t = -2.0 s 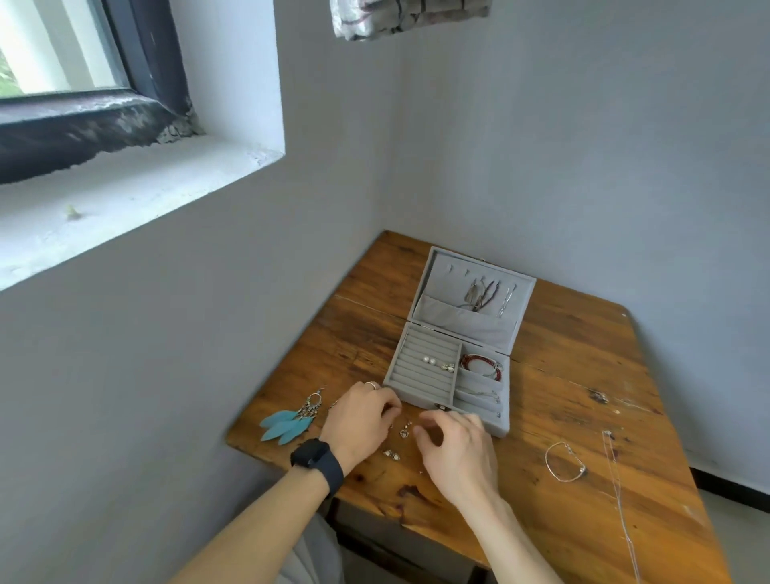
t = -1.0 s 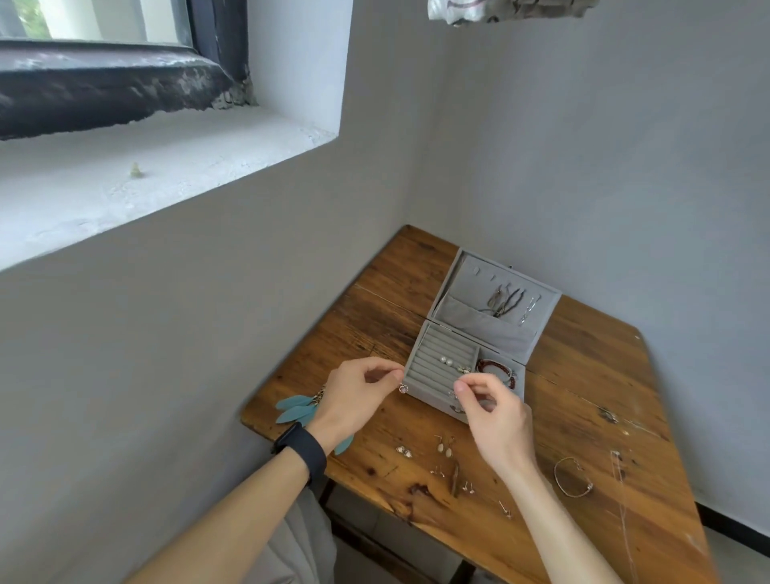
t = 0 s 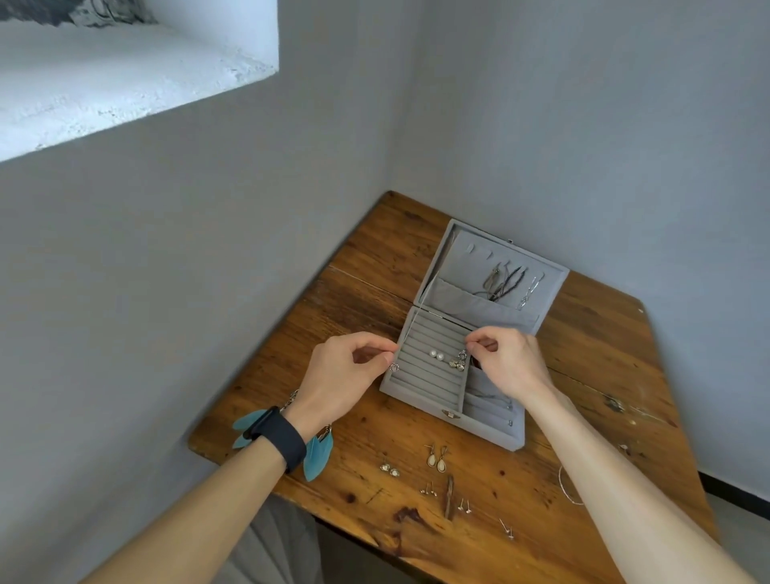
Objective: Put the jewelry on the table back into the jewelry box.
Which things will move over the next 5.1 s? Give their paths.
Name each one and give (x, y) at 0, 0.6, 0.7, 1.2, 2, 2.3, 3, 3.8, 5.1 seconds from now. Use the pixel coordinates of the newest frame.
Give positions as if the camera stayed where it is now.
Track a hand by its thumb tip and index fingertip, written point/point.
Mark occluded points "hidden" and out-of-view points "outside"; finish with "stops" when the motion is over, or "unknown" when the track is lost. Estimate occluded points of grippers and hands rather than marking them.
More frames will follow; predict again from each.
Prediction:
small silver earring: (395, 367) (395, 368) (398, 368) (425, 358) (455, 347) stops
cream oval drop earring: (431, 459) (431, 459) (431, 459) (431, 459) (431, 459) (431, 459) (431, 459) (431, 459) (382, 364)
cream oval drop earring: (442, 464) (442, 464) (442, 464) (442, 464) (442, 464) (442, 464) (442, 464) (442, 464) (435, 353)
left hand: (391, 353)/(399, 345) (391, 354)/(400, 345) (393, 354)/(402, 346) (424, 342)/(431, 337) (459, 339)/(463, 335) (461, 338)/(460, 338) (457, 329)/(462, 331) (448, 435)/(446, 418) (375, 350)/(390, 349)
right hand: (470, 343)/(464, 342) (472, 334)/(459, 337) (474, 333)/(460, 335) (495, 343)/(488, 339) (501, 397)/(511, 380) (501, 400)/(512, 382) (504, 399)/(512, 381) (463, 460)/(460, 442) (441, 340)/(434, 339)

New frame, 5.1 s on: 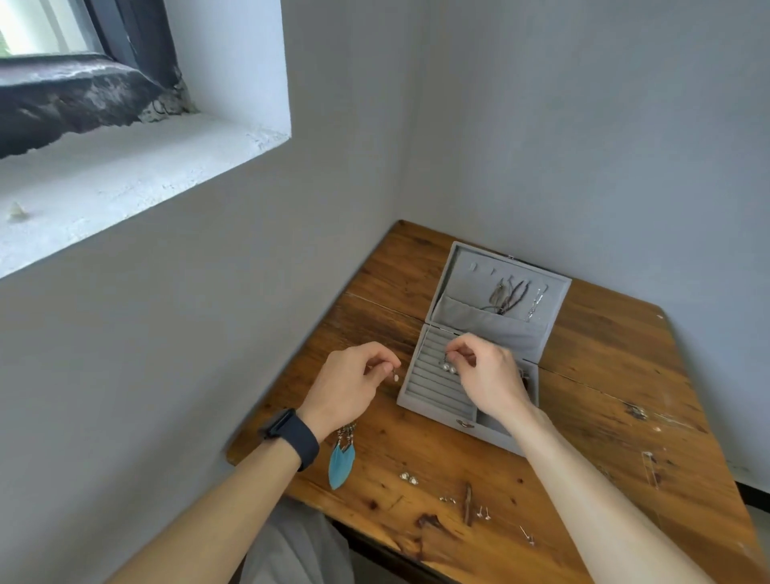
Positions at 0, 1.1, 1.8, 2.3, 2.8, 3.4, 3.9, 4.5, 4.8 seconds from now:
cream oval drop earring: (396, 377) (387, 368) (405, 364) (436, 356) (439, 356) hidden hidden (441, 343) (442, 344)
cream oval drop earring: (446, 365) (433, 347) (436, 348) hidden hidden hidden hidden (459, 349) (459, 349)
left hand: (389, 364)/(402, 362) (384, 354)/(393, 350) (403, 351)/(410, 345) (440, 343)/(441, 343) (446, 342)/(449, 346) (450, 338)/(450, 338) (450, 336)/(450, 336) (441, 340)/(439, 331) (440, 343)/(442, 335)
right hand: (451, 353)/(444, 352) (442, 333)/(438, 331) (438, 338)/(444, 332) (506, 399)/(521, 381) (503, 404)/(517, 387) (506, 407)/(516, 390) stops

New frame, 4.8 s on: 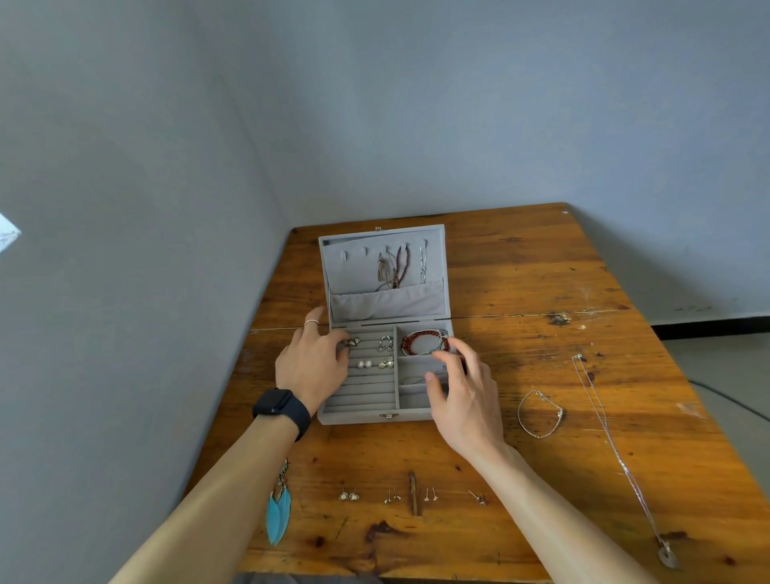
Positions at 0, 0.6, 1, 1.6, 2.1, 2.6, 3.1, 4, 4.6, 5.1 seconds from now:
left hand: (344, 344)/(347, 334) (338, 355)/(350, 347) (339, 355)/(348, 342) (368, 345)/(360, 344) (349, 338)/(349, 340) (350, 338)/(351, 331) (342, 335)/(351, 330) (333, 353)/(342, 334) (317, 356)/(326, 334) (241, 460)/(246, 436)
right hand: (431, 378)/(438, 357) (431, 378)/(438, 358) (432, 378)/(439, 357) (432, 378)/(438, 359) (432, 378)/(438, 359) (433, 379)/(437, 365) (433, 379)/(437, 366) (362, 354)/(355, 335) (368, 357)/(359, 338) (327, 483)/(316, 449)

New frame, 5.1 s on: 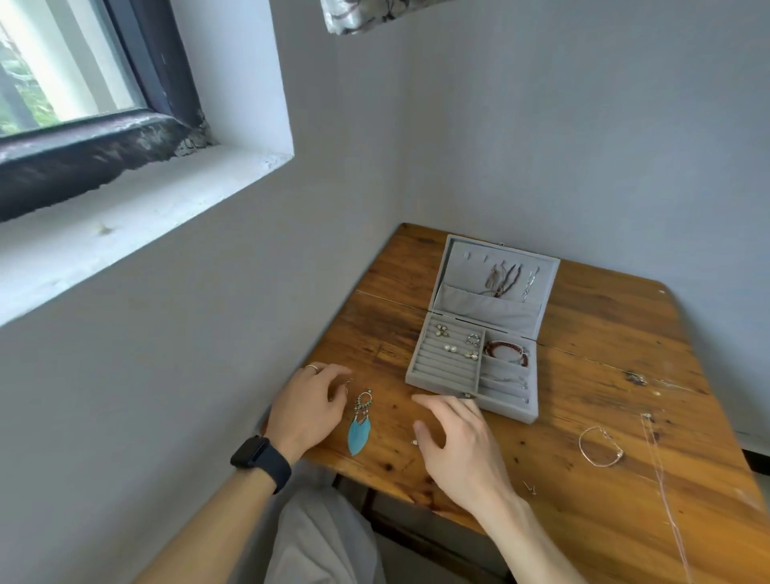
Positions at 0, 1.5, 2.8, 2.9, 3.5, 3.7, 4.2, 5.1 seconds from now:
turquoise feather earring: hidden (337, 416) (481, 380) (476, 384) (460, 315) (426, 300) stops
turquoise feather earring: (360, 426) (397, 417) (529, 415) (519, 409) (488, 347) (476, 304) (464, 274) (460, 293)
left hand: (343, 381)/(349, 366) (351, 368)/(352, 373) (511, 341)/(514, 336) (508, 337)/(515, 330) (464, 274)/(457, 260) (454, 262)/(423, 242) (447, 281)/(441, 266) (443, 281)/(441, 263)
right hand: (417, 420)/(413, 393) (413, 369)/(405, 364) (513, 354)/(522, 345) (510, 349)/(515, 340) (484, 296)/(479, 297) (477, 263)/(475, 264) (467, 253)/(463, 259) (465, 257)/(460, 264)

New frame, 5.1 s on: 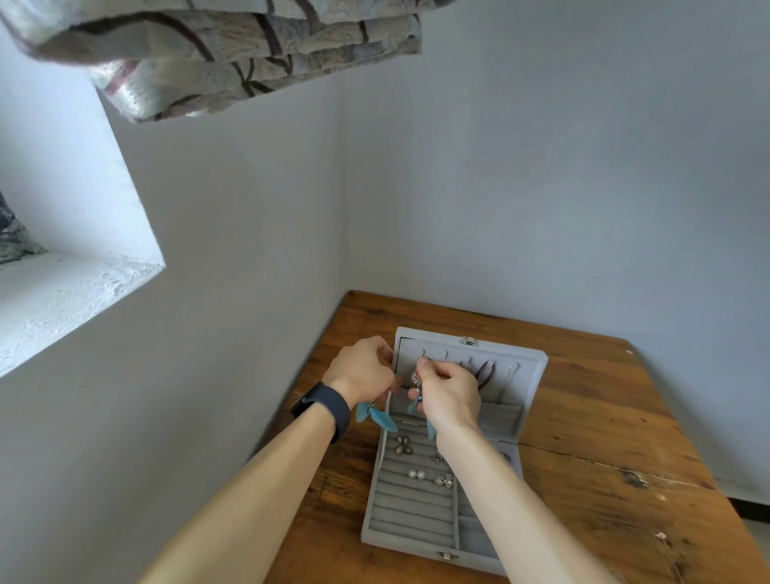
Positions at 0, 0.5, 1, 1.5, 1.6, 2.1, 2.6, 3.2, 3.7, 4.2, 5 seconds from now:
turquoise feather earring: (374, 413) (387, 424) (392, 460) (390, 462) (390, 461) (390, 463) (388, 458) (389, 456) (419, 428) (464, 409) (486, 496)
turquoise feather earring: (422, 403) (436, 388) (447, 379) (436, 373) (436, 376) (424, 387) (420, 374) (422, 384) hidden hidden hidden
left hand: (399, 382)/(395, 360) (399, 375)/(385, 351) (399, 399)/(408, 376) (394, 397)/(409, 383) (395, 398)/(410, 382) (394, 400)/(410, 383) (391, 402)/(411, 385) (395, 406)/(414, 381) (427, 376)/(427, 372) (454, 386)/(455, 377) (461, 409)/(454, 395)
right hand: (423, 353)/(418, 362) (425, 385)/(420, 397) (450, 379)/(440, 378) (446, 378)/(444, 363) (445, 382)/(442, 363) (430, 394)/(422, 380) (427, 414)/(414, 387) (423, 370)/(425, 369) (423, 400)/(419, 391) (470, 428)/(469, 413) (470, 429)/(464, 411)

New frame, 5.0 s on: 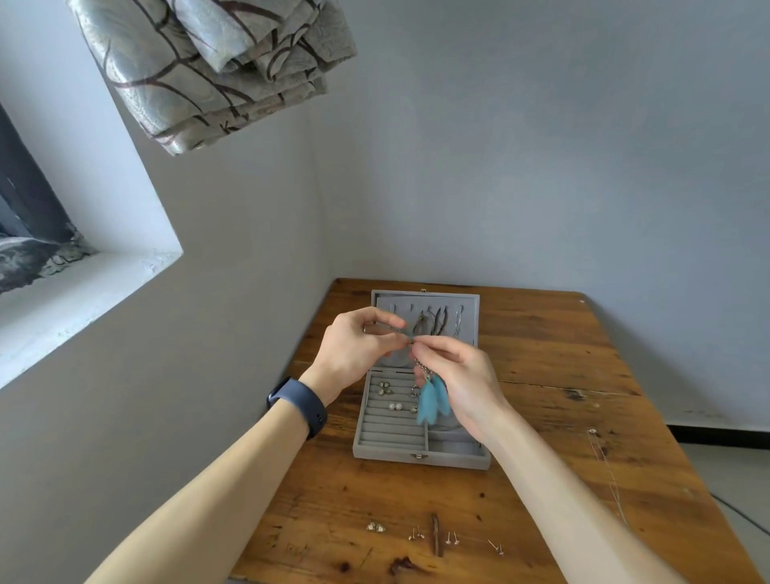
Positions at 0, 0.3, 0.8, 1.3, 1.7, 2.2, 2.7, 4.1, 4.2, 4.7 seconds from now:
turquoise feather earring: (431, 393) (414, 387) (415, 374) (399, 341) (396, 341) (403, 356) (400, 347) (397, 337) stops
left hand: (408, 335)/(403, 326) (402, 336)/(400, 330) (389, 326)/(386, 310) (384, 328)/(372, 303) (380, 327)/(370, 302) (377, 324)/(371, 308) (381, 338)/(372, 312) (380, 344)/(371, 312) stops
right hand: (415, 348)/(412, 337) (409, 346)/(407, 341) (408, 333)/(403, 335) (393, 307)/(388, 317) (393, 305)/(389, 322) (388, 319)/(389, 336) (405, 344)/(405, 344) (402, 340)/(407, 336) (399, 342)/(406, 335) (401, 344)/(397, 340)

